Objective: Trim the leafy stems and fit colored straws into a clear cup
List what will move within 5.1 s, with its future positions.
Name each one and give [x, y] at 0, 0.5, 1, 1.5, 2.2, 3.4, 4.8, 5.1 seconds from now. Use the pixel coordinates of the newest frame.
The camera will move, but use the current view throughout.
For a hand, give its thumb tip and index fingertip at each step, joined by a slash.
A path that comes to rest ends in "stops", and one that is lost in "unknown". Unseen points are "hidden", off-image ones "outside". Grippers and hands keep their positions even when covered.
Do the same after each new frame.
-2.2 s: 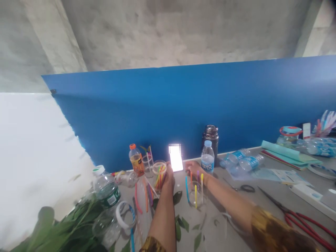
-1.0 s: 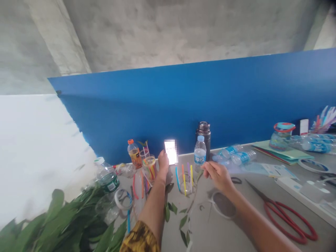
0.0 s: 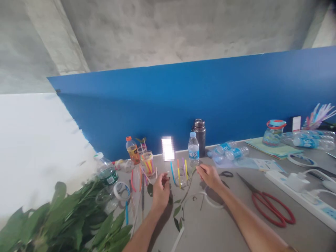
thin leafy stem: [183, 200] [183, 200] [183, 200] [183, 200] [182, 207] [180, 203] stops
single green leaf: hidden hidden hidden [192, 170] [197, 167] [204, 156] [197, 187] [193, 196]
left hand: [167, 180]/[168, 175] [174, 180]/[171, 172] [169, 177]/[169, 178] [165, 192]/[169, 189] [169, 201]/[170, 200] [177, 190]/[175, 195] [184, 189]/[181, 194] [182, 188]/[179, 193]
right hand: [197, 166]/[200, 176] [185, 179]/[185, 168] [199, 170]/[194, 167] [200, 175]/[197, 176] [204, 172]/[202, 174] [203, 162]/[205, 162] [184, 193]/[184, 192] [182, 192]/[182, 194]

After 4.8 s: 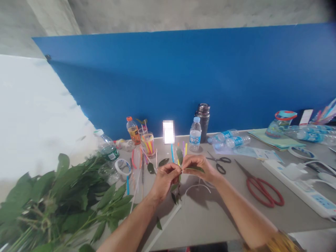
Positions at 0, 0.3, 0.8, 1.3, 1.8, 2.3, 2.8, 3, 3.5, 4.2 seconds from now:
thin leafy stem: [178, 181] [178, 180] [179, 182] [170, 179] [175, 184] [175, 190] stops
single green leaf: [195, 169] [191, 176] [187, 186] [204, 148] [203, 139] [185, 151] [174, 161] [177, 161] [171, 158] [159, 152]
small black-handled scissors: [218, 162] [218, 162] [218, 162] [218, 162] [218, 162] [218, 162] [218, 162] [218, 162] [223, 150] [182, 166]
left hand: [183, 169]/[179, 173] [181, 168]/[177, 172] [180, 168]/[176, 175] [165, 160]/[162, 165] [174, 173]/[173, 176] [175, 165]/[176, 165] [177, 166]/[173, 171] [178, 167]/[175, 169] [175, 163]/[170, 168] [164, 157]/[160, 164]
right hand: [183, 173]/[182, 172] [180, 172]/[180, 173] [182, 174]/[177, 175] [192, 155]/[190, 158] [197, 147]/[197, 150] [185, 159]/[187, 167] [203, 156]/[203, 161] [226, 159]/[224, 157] [219, 150]/[219, 152] [181, 173]/[178, 176]

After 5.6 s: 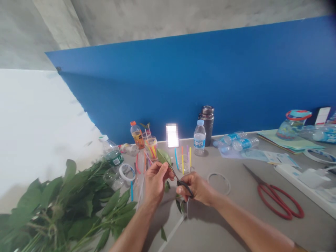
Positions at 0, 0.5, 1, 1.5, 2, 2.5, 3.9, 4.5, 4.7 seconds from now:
single green leaf: [164, 157] [162, 156] [163, 156] [164, 157] [166, 160] [170, 164] [172, 164] [174, 168] [183, 176]
small black-handled scissors: [180, 182] [180, 182] [185, 178] [185, 180] [188, 182] [190, 184] [189, 184] [191, 170] [191, 171]
left hand: [169, 163]/[165, 171] [166, 161]/[163, 168] [166, 162]/[163, 168] [167, 162]/[163, 170] [165, 163]/[162, 165] [164, 161]/[163, 162] [166, 161]/[165, 164] [179, 173]/[174, 173] [188, 185]/[184, 183]
right hand: [173, 192]/[185, 197] [176, 191]/[186, 198] [183, 187]/[193, 195] [185, 190]/[194, 196] [188, 192]/[197, 196] [190, 193]/[200, 197] [187, 194]/[200, 198] [184, 175]/[186, 170] [185, 177]/[187, 173]

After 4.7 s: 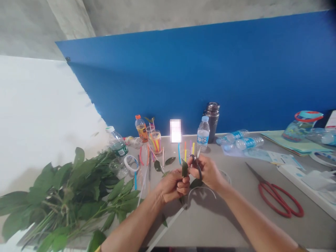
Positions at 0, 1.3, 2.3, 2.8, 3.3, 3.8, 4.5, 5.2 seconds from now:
single green leaf: [185, 169] [168, 148] [168, 150] stops
small black-handled scissors: [197, 162] [186, 169] [184, 173] [183, 175] [182, 174] [183, 174] [190, 174] [188, 174]
left hand: [190, 178]/[186, 175] [176, 158]/[171, 160] [172, 156]/[167, 160] [166, 153]/[163, 160] stops
right hand: [187, 170]/[189, 167] [180, 176]/[182, 178] [177, 180]/[186, 186] [177, 185]/[188, 188] [176, 183]/[187, 187] [178, 183]/[188, 187] [187, 182]/[196, 186] [185, 183]/[194, 189]

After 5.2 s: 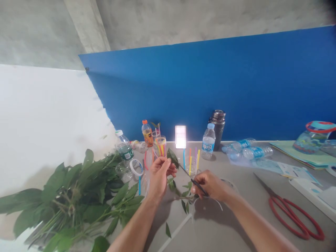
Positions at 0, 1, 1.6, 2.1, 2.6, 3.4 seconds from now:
single green leaf: [173, 157] [177, 153] [172, 149] [188, 160] [193, 165] [193, 166]
small black-handled scissors: [194, 181] [194, 178] [194, 177] [209, 164] [208, 163] [212, 162]
left hand: [172, 158]/[168, 164] [181, 164]/[177, 169] [180, 163]/[174, 167] [193, 174]/[188, 176] [198, 180]/[193, 180] [193, 177]/[191, 182]
right hand: [191, 191]/[200, 198] [188, 187]/[200, 192] [188, 187]/[196, 189] [196, 169]/[197, 167] stops

